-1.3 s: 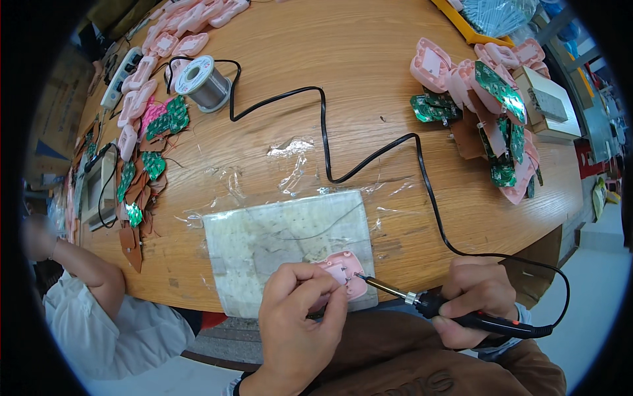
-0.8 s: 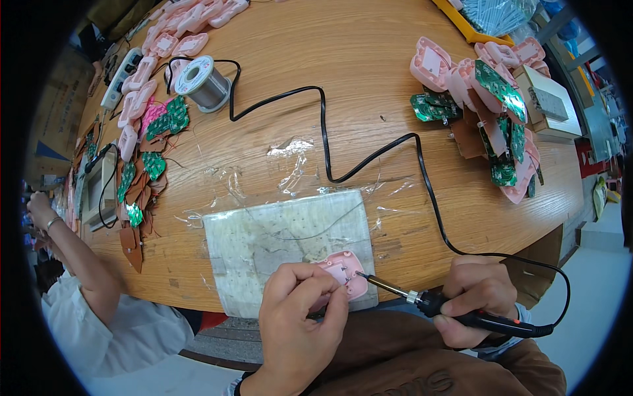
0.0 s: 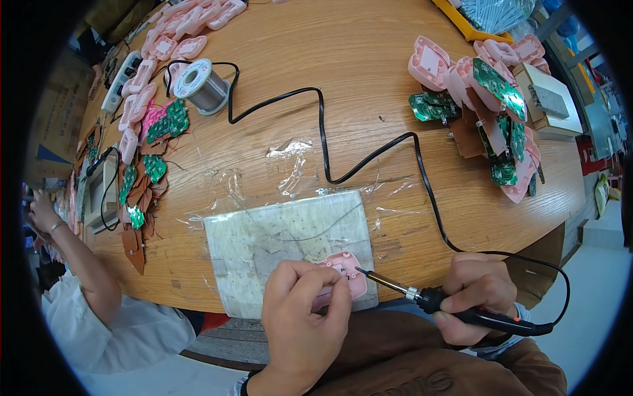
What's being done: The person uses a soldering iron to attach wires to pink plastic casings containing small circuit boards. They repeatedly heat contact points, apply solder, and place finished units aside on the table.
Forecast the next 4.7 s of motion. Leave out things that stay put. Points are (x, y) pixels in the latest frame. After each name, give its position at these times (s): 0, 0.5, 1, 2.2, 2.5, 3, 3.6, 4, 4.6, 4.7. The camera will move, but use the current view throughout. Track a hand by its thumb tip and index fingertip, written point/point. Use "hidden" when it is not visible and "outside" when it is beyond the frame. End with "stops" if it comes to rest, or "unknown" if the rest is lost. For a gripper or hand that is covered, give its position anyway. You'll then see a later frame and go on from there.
black soldering iron: (450, 307) (440, 307) (451, 302) (506, 282) (582, 258) (571, 240) (540, 212) (528, 196) (530, 212) (530, 221)
pink plastic casing: (341, 276) (341, 277) (342, 276) (335, 283) (396, 213) (437, 52) stops
pink plastic casing: (176, 75) (176, 75) (176, 75) (176, 75) (176, 75) (176, 75) (176, 75) (166, 69) (147, 57) (175, 111)
left hand: (340, 286)/(335, 284) (340, 281)/(334, 284) (339, 279)/(332, 283) (336, 305)/(318, 264) (399, 258)/(380, 176) (427, 38)/(398, 42) (180, 58)/(170, 61) (208, 79)/(195, 76) (128, 81)/(149, 75) (139, 127)/(164, 124)
right hand: (431, 316)/(449, 307) (420, 317)/(435, 307) (432, 311)/(448, 304) (498, 298)/(525, 276) (590, 281)/(589, 268) (581, 251)/(579, 243) (551, 221)/(550, 211) (532, 205)/(546, 200) (539, 220)/(541, 208) (539, 232)/(541, 217)

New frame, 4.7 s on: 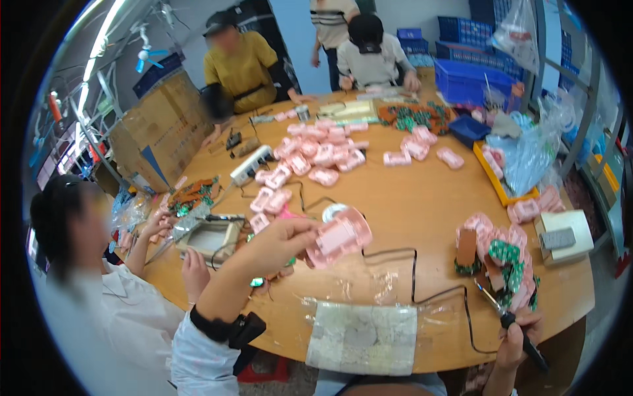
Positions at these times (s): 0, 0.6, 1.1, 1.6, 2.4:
black soldering iron: (510, 323) (496, 339) (490, 322) (451, 327) (444, 367)
pink plastic casing: (337, 239) (363, 291) (387, 337) (373, 340) (386, 344)
left hand: (315, 238)/(326, 241) (400, 321)/(397, 315) (379, 337)/(386, 327) (366, 358)/(366, 352) (379, 354)/(379, 351)
right hand: (514, 327)/(521, 320) (497, 343)/(508, 336) (487, 352)/(486, 325) (419, 352)/(430, 339) (431, 377)/(441, 364)

